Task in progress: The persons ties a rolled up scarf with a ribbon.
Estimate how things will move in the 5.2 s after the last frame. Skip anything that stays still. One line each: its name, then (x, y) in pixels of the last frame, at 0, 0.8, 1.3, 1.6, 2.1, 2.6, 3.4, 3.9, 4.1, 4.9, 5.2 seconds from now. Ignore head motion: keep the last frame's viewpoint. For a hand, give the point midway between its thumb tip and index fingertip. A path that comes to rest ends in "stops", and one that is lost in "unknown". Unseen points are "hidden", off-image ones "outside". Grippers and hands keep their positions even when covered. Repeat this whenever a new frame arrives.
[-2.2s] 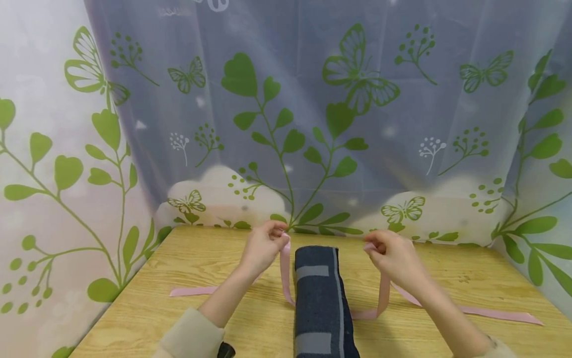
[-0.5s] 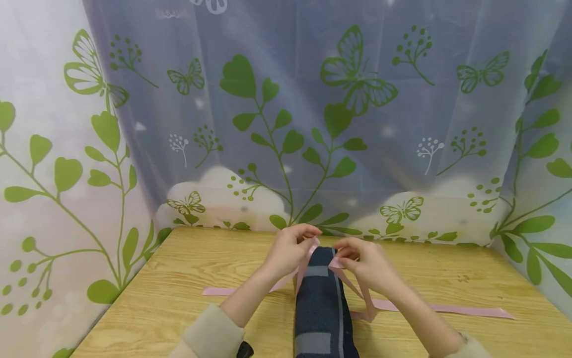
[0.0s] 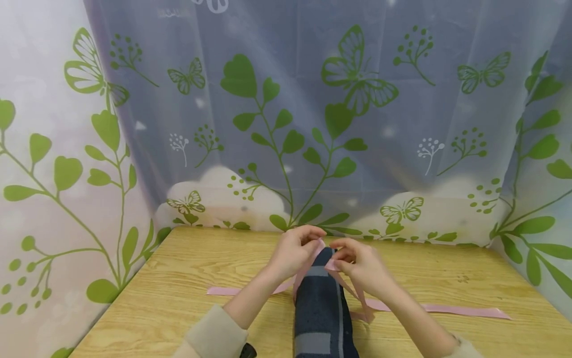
pink ribbon: (333, 267) (328, 267) (327, 266) (327, 267) (326, 267) (326, 266) (323, 267) (322, 272) (320, 274) (319, 281) (320, 281)
left hand: (321, 235) (328, 247) (329, 248) (328, 248) (324, 249) (322, 250) (317, 251) (312, 256) (308, 262) (293, 272) (289, 266)
right hand: (329, 251) (327, 251) (325, 255) (326, 257) (327, 256) (326, 256) (330, 253) (331, 255) (333, 256) (343, 257) (346, 258)

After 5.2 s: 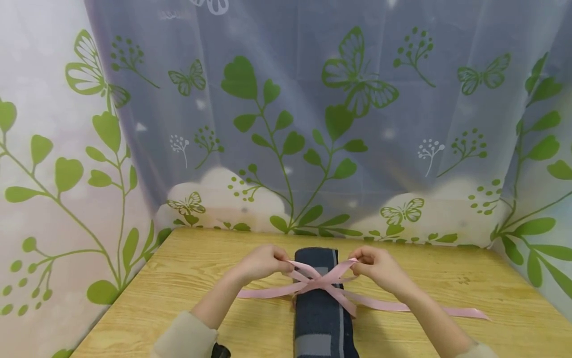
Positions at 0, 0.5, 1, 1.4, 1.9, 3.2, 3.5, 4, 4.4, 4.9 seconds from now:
pink ribbon: (321, 282) (323, 284) (325, 286) (326, 289) stops
left hand: (290, 267) (284, 247) (275, 245) (266, 250) (251, 264) (214, 265) (209, 259) (201, 256) (195, 247) (194, 245)
right hand: (346, 259) (358, 260) (366, 263) (381, 269) (397, 266) (409, 272) (409, 271) (410, 272) (410, 272) (412, 266)

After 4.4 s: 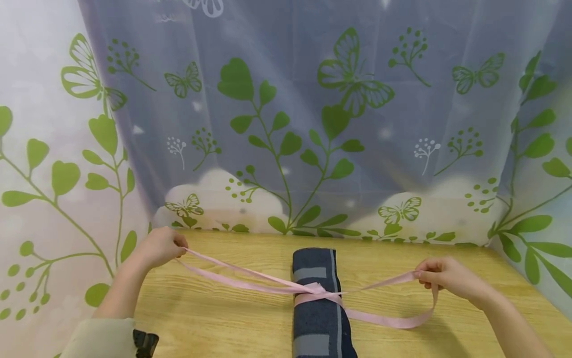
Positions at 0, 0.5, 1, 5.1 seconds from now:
left hand: (193, 248) (192, 246) (191, 258) (205, 280)
right hand: (408, 271) (410, 265) (423, 270) unknown

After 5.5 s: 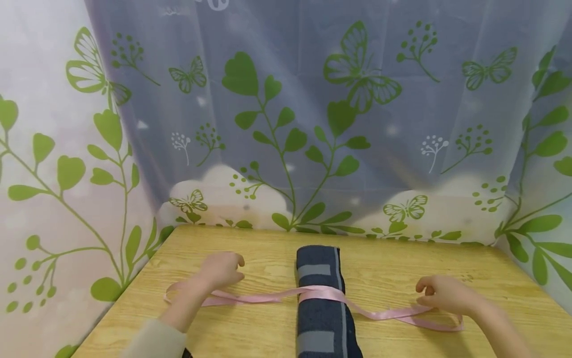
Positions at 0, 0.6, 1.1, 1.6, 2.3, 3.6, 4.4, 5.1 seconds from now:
left hand: (246, 268) (279, 281) (289, 291) (283, 294) (279, 295) (264, 284) (268, 282) (272, 266)
right hand: (410, 292) (377, 300) (364, 311) (360, 309) (360, 311) (385, 301) (390, 301) (390, 282)

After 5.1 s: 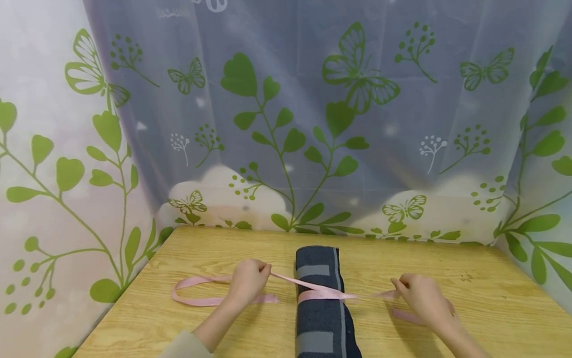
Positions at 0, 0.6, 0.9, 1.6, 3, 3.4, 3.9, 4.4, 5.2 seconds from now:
left hand: (272, 267) (271, 261) (273, 254) (274, 253) (284, 243) (289, 244) (297, 242) (303, 239) (313, 240)
right hand: (389, 282) (396, 271) (395, 261) (389, 261) (360, 255) (356, 256) (347, 256) (338, 257) (329, 259)

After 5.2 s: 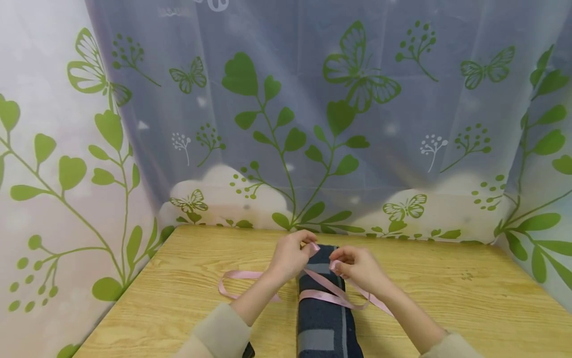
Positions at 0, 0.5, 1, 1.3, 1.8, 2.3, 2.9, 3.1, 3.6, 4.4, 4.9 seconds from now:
pink ribbon: (326, 294) (326, 295) (328, 287) (328, 285) (327, 285) (325, 287) (325, 286) stops
left hand: (315, 239) (323, 242) (329, 246) (329, 248) (323, 247) (324, 254) (325, 250) (323, 248) (319, 245) stops

